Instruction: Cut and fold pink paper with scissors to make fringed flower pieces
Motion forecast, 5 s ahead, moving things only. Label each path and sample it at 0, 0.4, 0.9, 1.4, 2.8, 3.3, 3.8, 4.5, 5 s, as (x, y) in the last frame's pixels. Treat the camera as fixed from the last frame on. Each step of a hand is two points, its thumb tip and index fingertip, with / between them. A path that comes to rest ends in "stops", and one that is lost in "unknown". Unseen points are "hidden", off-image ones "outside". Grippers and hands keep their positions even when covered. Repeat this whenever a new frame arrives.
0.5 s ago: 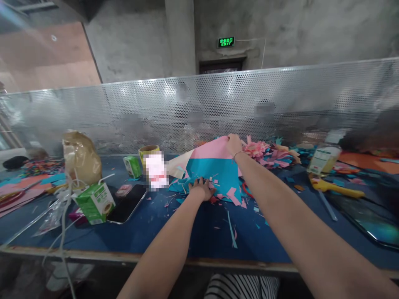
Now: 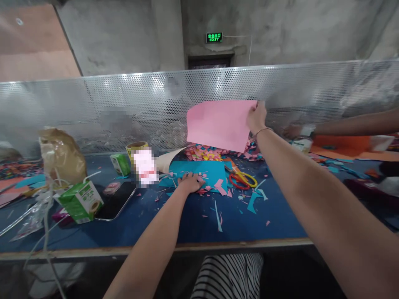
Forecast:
pink paper sheet: (220, 125) (207, 140) (203, 163) (213, 185) (214, 177) (216, 181) (214, 188) (208, 162) (211, 162)
left hand: (205, 181)/(198, 174) (194, 160)/(196, 160) (190, 162)/(188, 157) (198, 170)/(198, 169) (195, 169)/(195, 162) (195, 168)/(195, 165) (190, 159)/(196, 156) (202, 163)/(200, 161) (203, 162)/(203, 161)
right hand: (253, 109)/(252, 105) (234, 146)/(235, 140) (235, 154)/(232, 156) (232, 168)/(228, 159) (234, 164)/(234, 161) (238, 160)/(237, 166) (229, 181)/(224, 179) (223, 162)/(221, 165) (222, 165)/(221, 162)

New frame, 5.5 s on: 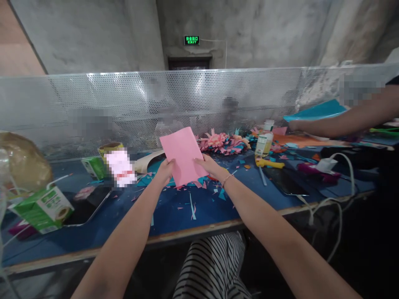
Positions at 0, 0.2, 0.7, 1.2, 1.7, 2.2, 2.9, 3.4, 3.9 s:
pink paper sheet: (184, 155) (184, 157) (184, 157) (185, 158) (188, 159) (189, 160) (191, 161) stops
left hand: (177, 158)/(178, 156) (176, 158)/(178, 156) (179, 158)/(180, 159) (179, 159)/(181, 159) (181, 162)/(183, 162) (182, 162)/(185, 163) (183, 163)/(186, 164) stops
right hand: (193, 160)/(193, 155) (195, 159)/(193, 157) (196, 158)/(195, 157) (195, 159)/(194, 157) (197, 158)/(197, 157) (199, 156)/(198, 156) (199, 154)/(200, 153) (202, 152)/(202, 149) (203, 152)/(203, 149)

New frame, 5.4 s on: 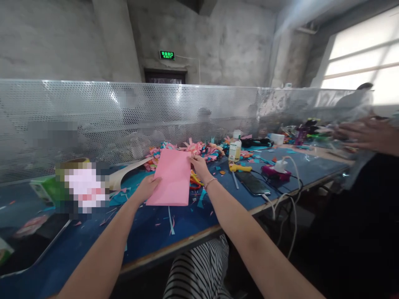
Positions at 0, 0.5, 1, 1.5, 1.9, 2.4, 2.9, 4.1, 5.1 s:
pink paper sheet: (171, 178) (168, 173) (166, 171) (159, 165) (157, 166) (156, 168) (155, 167) (162, 169) (170, 175)
right hand: (187, 158)/(191, 162) (181, 163)/(186, 167) (177, 166)/(182, 170) (175, 169)/(178, 171) (175, 173)/(178, 175) (174, 178)/(182, 180) (175, 175)/(182, 180) (177, 171)/(179, 171) (180, 168)/(181, 170)

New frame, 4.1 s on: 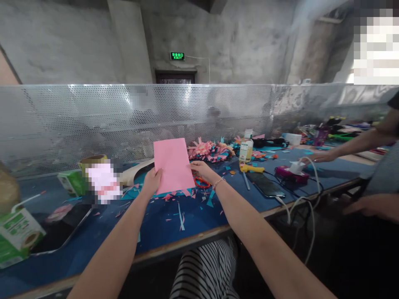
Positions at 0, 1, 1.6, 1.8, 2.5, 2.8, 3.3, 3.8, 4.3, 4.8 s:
pink paper sheet: (173, 166) (180, 172) (182, 177) (184, 177) (172, 162) (175, 154) (163, 159) (176, 171) stops
left hand: (163, 169)/(164, 167) (169, 174)/(170, 177) (173, 177)/(174, 180) (174, 178)/(174, 181) (176, 172)/(177, 166) (177, 173)/(174, 159) (170, 167)/(168, 160) (171, 171)/(170, 169) (166, 172)/(166, 169) (167, 175)/(166, 170)
right hand: (187, 168)/(189, 169) (190, 166)/(190, 167) (198, 158)/(199, 161) (199, 157)/(200, 161) (175, 180)/(173, 166) (177, 174)/(173, 162) (174, 176)/(170, 174) (189, 162)/(189, 163) (186, 170)/(184, 165) (188, 171)/(186, 167)

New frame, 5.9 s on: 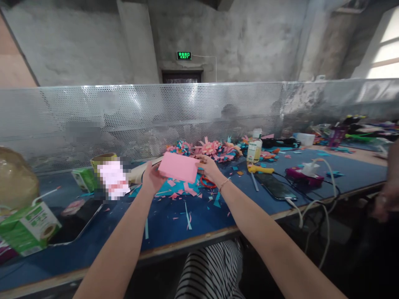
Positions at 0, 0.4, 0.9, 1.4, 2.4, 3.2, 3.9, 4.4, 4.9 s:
pink paper sheet: (179, 167) (177, 159) (175, 160) (177, 158) (177, 155) (191, 165) (189, 168) stops
left hand: (155, 161)/(163, 163) (170, 164)/(170, 161) (174, 168)/(173, 163) (179, 169)/(179, 170) (178, 171)/(176, 176) (185, 183)/(179, 184) (187, 177)/(186, 180) (186, 178)/(183, 183) (184, 177)/(181, 181)
right hand: (195, 165)/(196, 157) (192, 165)/(193, 161) (188, 172)/(189, 167) (188, 171)/(189, 165) (192, 166)/(194, 164) (196, 163)/(196, 159) (193, 166)/(194, 163) (199, 159)/(201, 161) unknown

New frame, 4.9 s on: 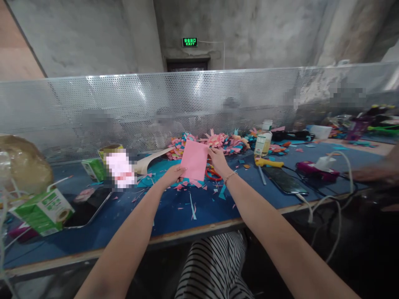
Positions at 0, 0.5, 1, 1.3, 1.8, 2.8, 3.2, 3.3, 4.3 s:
pink paper sheet: (194, 160) (189, 155) (183, 150) (185, 151) (187, 158) (187, 159) (190, 160) (192, 161) (188, 168)
left hand: (188, 168)/(185, 173) (185, 164)/(182, 170) (181, 161)/(179, 168) (181, 162)/(181, 168) (184, 163)/(183, 164) (182, 164)/(181, 158) (183, 166)/(183, 160) (183, 168)/(185, 163) (180, 166)/(181, 161)

